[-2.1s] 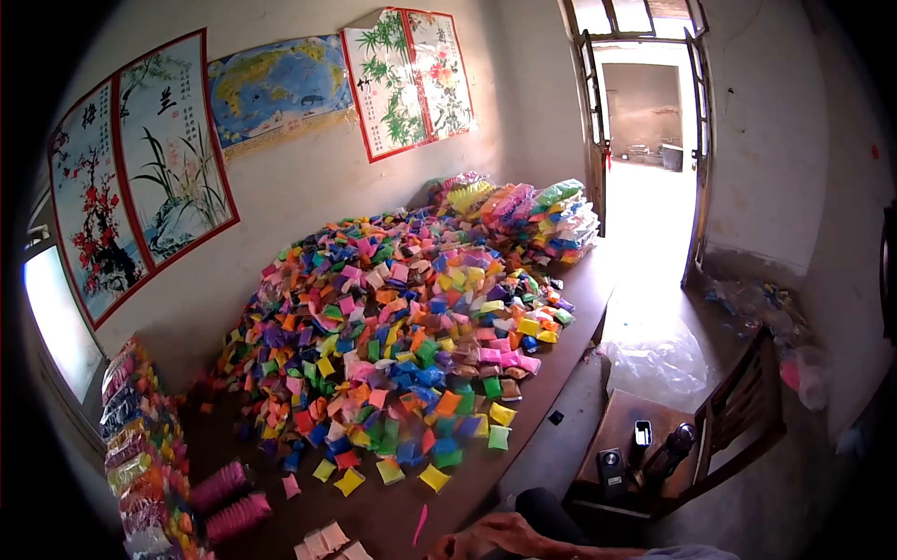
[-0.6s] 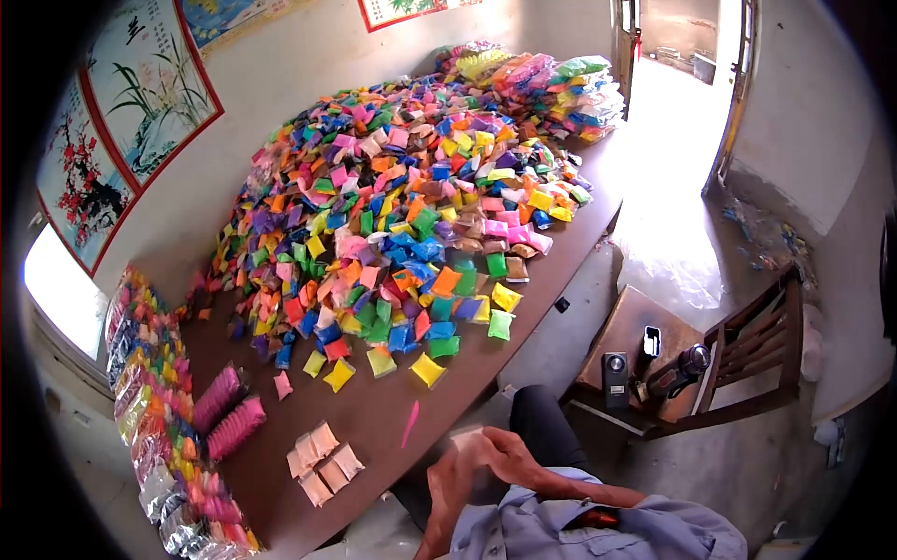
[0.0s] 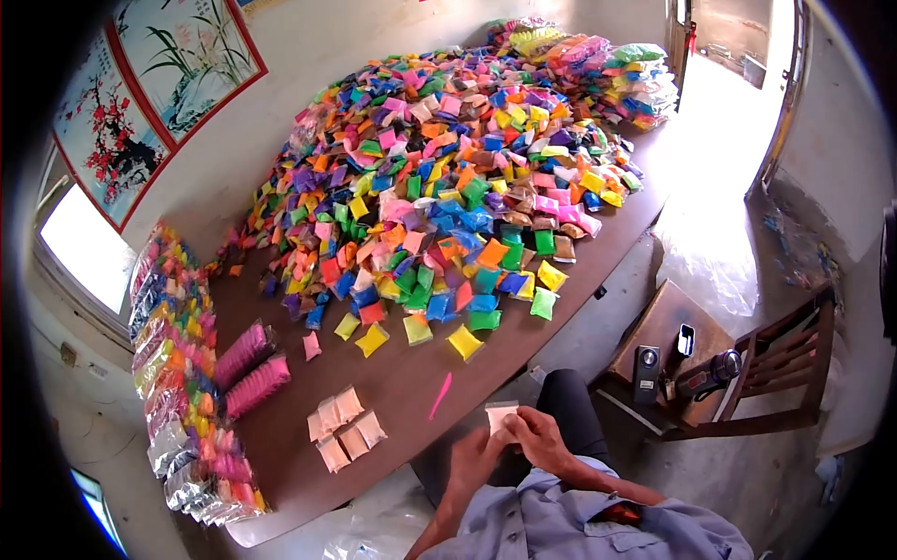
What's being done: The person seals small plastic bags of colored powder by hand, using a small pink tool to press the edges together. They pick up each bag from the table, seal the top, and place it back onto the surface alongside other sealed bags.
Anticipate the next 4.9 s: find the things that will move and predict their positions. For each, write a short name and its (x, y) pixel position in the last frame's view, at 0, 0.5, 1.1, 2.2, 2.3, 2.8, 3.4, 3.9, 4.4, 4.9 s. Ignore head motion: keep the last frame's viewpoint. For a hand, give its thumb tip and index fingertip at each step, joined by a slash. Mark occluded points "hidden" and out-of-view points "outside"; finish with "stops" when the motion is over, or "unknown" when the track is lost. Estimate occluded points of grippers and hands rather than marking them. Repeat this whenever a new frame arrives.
small bag of pale peach powder: (502, 419) (505, 419) (498, 434) (499, 443) (498, 444) (505, 446) (503, 437) (504, 432) (508, 429) (510, 427)
left hand: (501, 432)/(497, 437) (497, 430)/(498, 435) (490, 429)/(489, 427) (484, 434)/(488, 435) (483, 433)/(487, 434) (496, 435)/(497, 437) (503, 435)/(502, 433) (506, 440)/(503, 444) (513, 442)/(508, 445) (511, 441)/(514, 443)

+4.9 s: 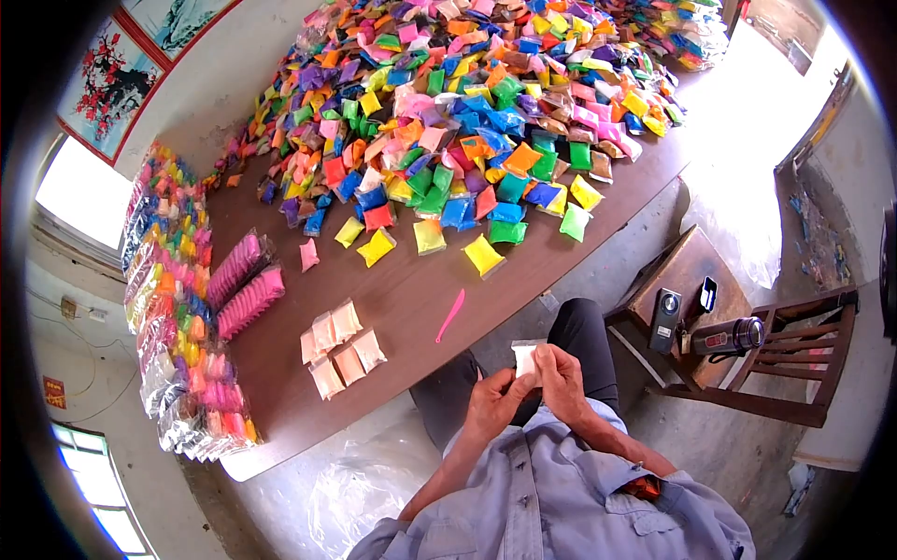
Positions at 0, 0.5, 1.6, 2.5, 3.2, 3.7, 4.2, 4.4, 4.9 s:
small bag of pale peach powder: (527, 361) (524, 364) (512, 378) (512, 380) (518, 387) (519, 397) (495, 419) (487, 425) (479, 418)
left hand: (528, 377)/(528, 380) (522, 377)/(520, 387) (510, 371)/(506, 380) (499, 367)/(504, 371) (509, 374)/(509, 377) (508, 384)/(508, 384) (483, 406)/(481, 403) (471, 414)/(470, 413) (460, 404)/(464, 404)
right hand: (541, 347)/(528, 363) (536, 350)/(524, 367) (520, 363)/(519, 370) (531, 355)/(526, 366) (521, 371)/(521, 371) (521, 382)/(519, 380) (496, 414)/(493, 405) (492, 423)/(487, 415) (482, 427)/(485, 421)

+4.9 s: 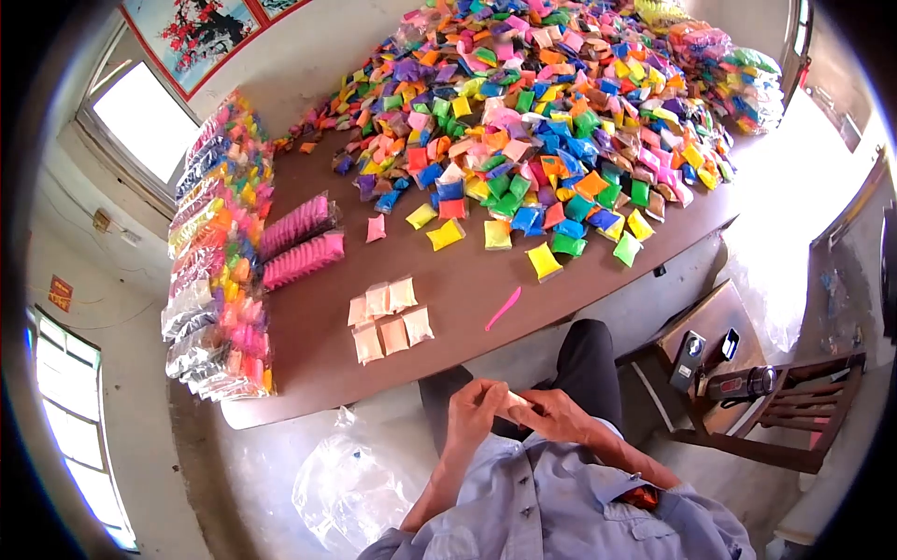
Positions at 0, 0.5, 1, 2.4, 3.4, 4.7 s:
small bag of pale peach powder: (513, 405) (505, 383) (512, 372) (525, 365) stops
left hand: (500, 386)/(502, 390) (495, 379)/(496, 380) (506, 374)/(502, 383) (521, 380)/(516, 390) stops
right hand: (515, 412)/(517, 409) (510, 391)/(510, 396) (519, 381)/(516, 386) (535, 358)/(524, 364) (528, 369)/(523, 364) (538, 359)/(529, 361)

